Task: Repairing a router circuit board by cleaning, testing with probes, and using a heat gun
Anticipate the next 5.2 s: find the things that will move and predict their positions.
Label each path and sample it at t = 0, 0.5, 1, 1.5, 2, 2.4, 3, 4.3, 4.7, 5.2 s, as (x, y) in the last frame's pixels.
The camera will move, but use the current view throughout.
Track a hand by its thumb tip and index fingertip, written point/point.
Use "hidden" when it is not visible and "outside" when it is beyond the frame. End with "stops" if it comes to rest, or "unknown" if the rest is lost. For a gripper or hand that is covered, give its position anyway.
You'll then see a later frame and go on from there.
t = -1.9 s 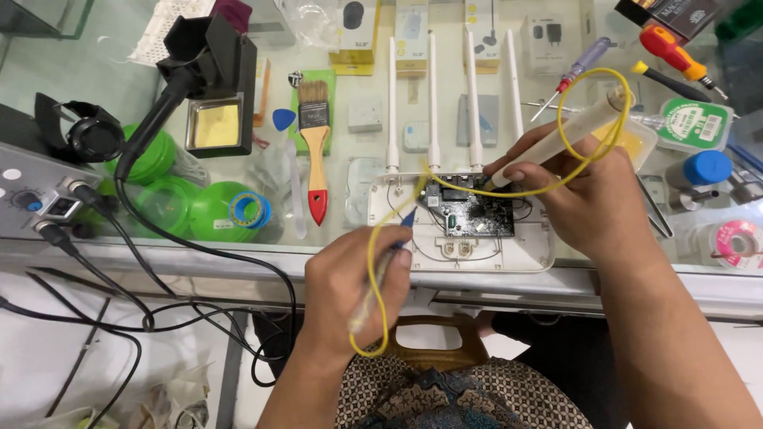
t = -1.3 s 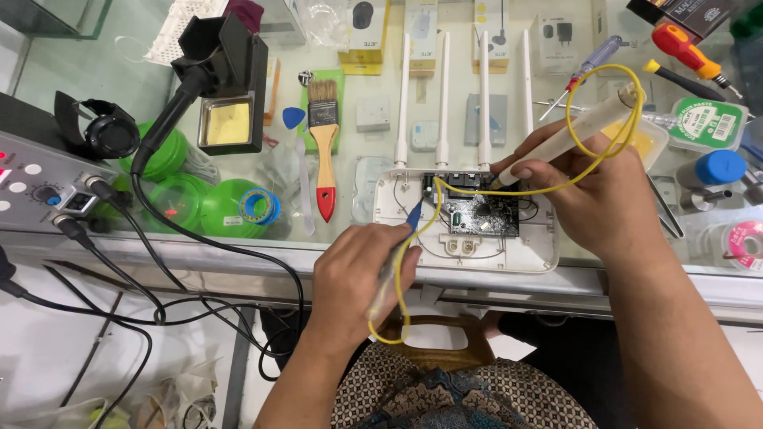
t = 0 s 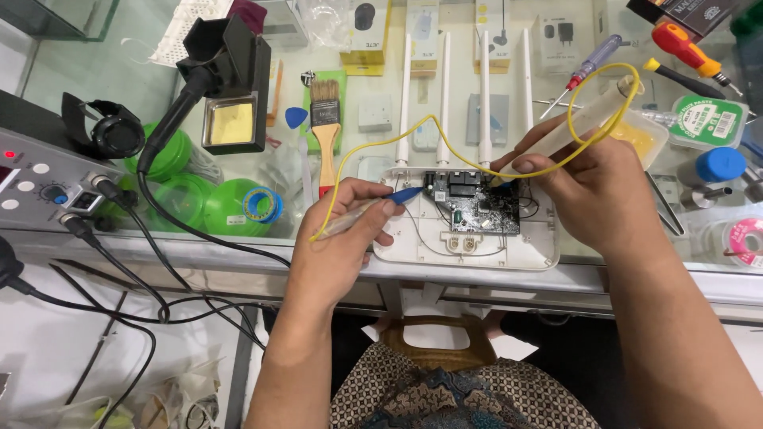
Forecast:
right hand: (515, 161)/(508, 164) (516, 160)/(505, 167) (517, 160)/(508, 164) (516, 155)/(509, 162) (514, 156)/(506, 165) (518, 154)/(504, 163) (509, 159)/(502, 167) (507, 160)/(500, 170) (525, 149)/(507, 164) (519, 152)/(505, 165)

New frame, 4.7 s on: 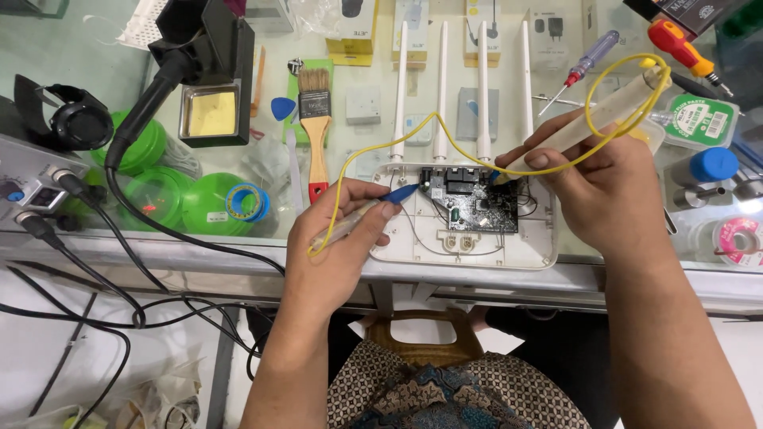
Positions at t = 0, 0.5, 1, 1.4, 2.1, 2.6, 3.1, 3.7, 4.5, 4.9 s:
white test probe with yellow wire: (579, 126) (580, 126) (565, 122) (556, 122) (557, 123) (559, 123) (573, 120) (551, 86) (562, 98) (557, 110)
right hand: (530, 146)/(510, 162) (525, 150)/(508, 163) (512, 148)/(510, 159) (516, 145)/(512, 151) (515, 148)/(516, 152) (513, 148)/(511, 157) (524, 150)/(519, 146) (518, 118)/(508, 125) (513, 135)/(504, 147) (511, 152)/(504, 147)

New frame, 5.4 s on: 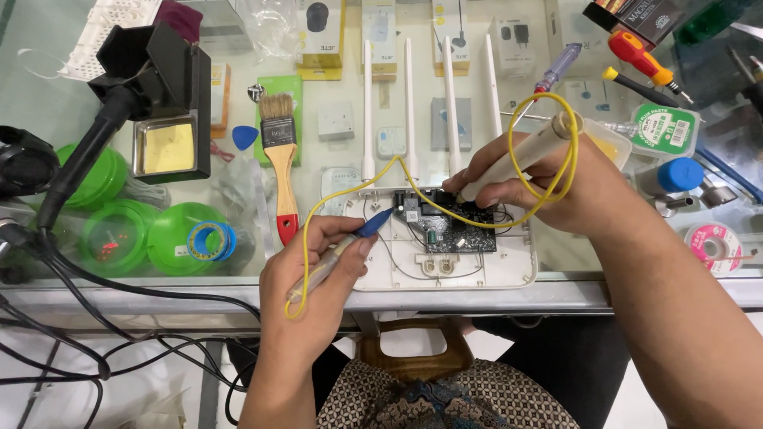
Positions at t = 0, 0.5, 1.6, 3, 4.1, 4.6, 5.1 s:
white test probe with yellow wire: (519, 158) (518, 157) (521, 150) (527, 153) (511, 158) (588, 155) (621, 221)
right hand: (478, 197)/(471, 186) (478, 195)/(472, 183) (486, 185)/(471, 188) (488, 193)/(481, 191) (474, 196)/(467, 193) (528, 183)/(516, 166) (578, 223)/(559, 219)

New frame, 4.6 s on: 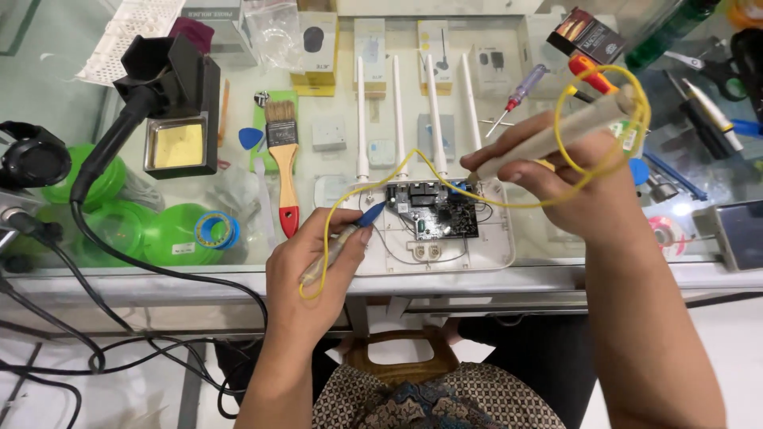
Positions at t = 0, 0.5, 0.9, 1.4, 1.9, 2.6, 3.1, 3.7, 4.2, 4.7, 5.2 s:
white test probe with yellow wire: (548, 141) (580, 200) (570, 203) (567, 204) (579, 202) (576, 200) stops
right hand: (502, 165)/(493, 154) (544, 201)/(530, 203) (529, 204)/(522, 207) (525, 208)/(518, 207) (539, 200)/(532, 200) (533, 199)/(524, 201) (534, 195)/(532, 190) (532, 195)/(528, 195) stops

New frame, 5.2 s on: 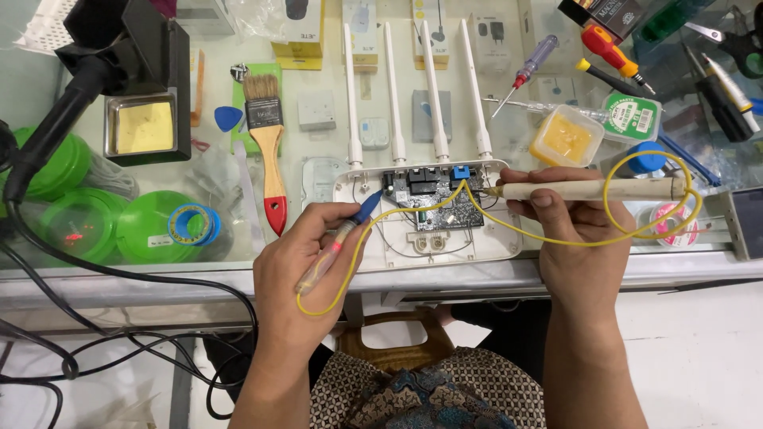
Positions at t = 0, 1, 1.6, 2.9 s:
clear test probe with blue tip: (339, 241) (329, 247) (472, 382) (466, 6)
white test probe with yellow wire: (589, 189) (632, 194) (515, 297) (499, 25)
left hand: (364, 231)/(356, 217) (351, 233)/(345, 212) outside/(483, 333) (408, 368)/(412, 368)
right hand: (539, 186)/(538, 180) (600, 194)/(576, 182) (486, 323)/(466, 333) outside/(514, 4)

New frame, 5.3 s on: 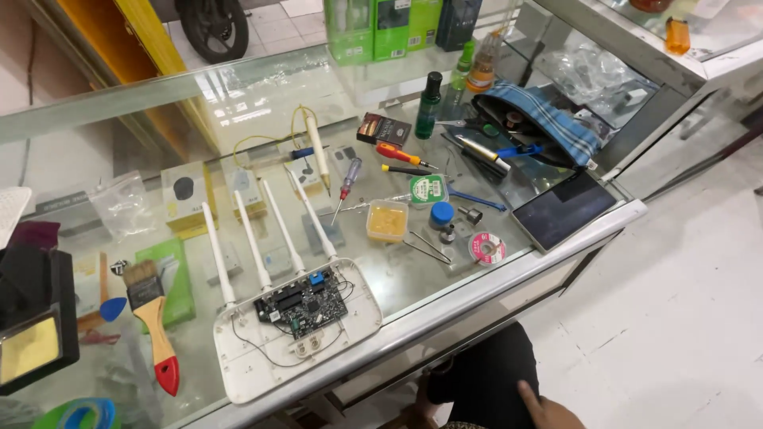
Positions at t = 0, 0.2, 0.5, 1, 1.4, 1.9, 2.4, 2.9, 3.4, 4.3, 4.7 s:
small tub of yellow flux: (386, 222) (386, 222) (386, 222) (418, 239) (430, 385) (409, 418) (406, 336) (395, 291) (390, 288) (393, 282) (389, 292)
thin metal spatula: (132, 362) (132, 362) (132, 362) (132, 362) (132, 362) (112, 333) (252, 406) (344, 417) (368, 334) (306, 326) (354, 332)
right hand: (518, 380)/(530, 425) (542, 365)/(516, 388) (412, 253)/(425, 187) (406, 281)/(426, 222) (441, 404)/(425, 364) outside/(397, 390) (398, 370)/(404, 312) (387, 316)/(392, 266) (390, 302)/(387, 277) (389, 299)/(391, 264) (399, 303)/(386, 274)

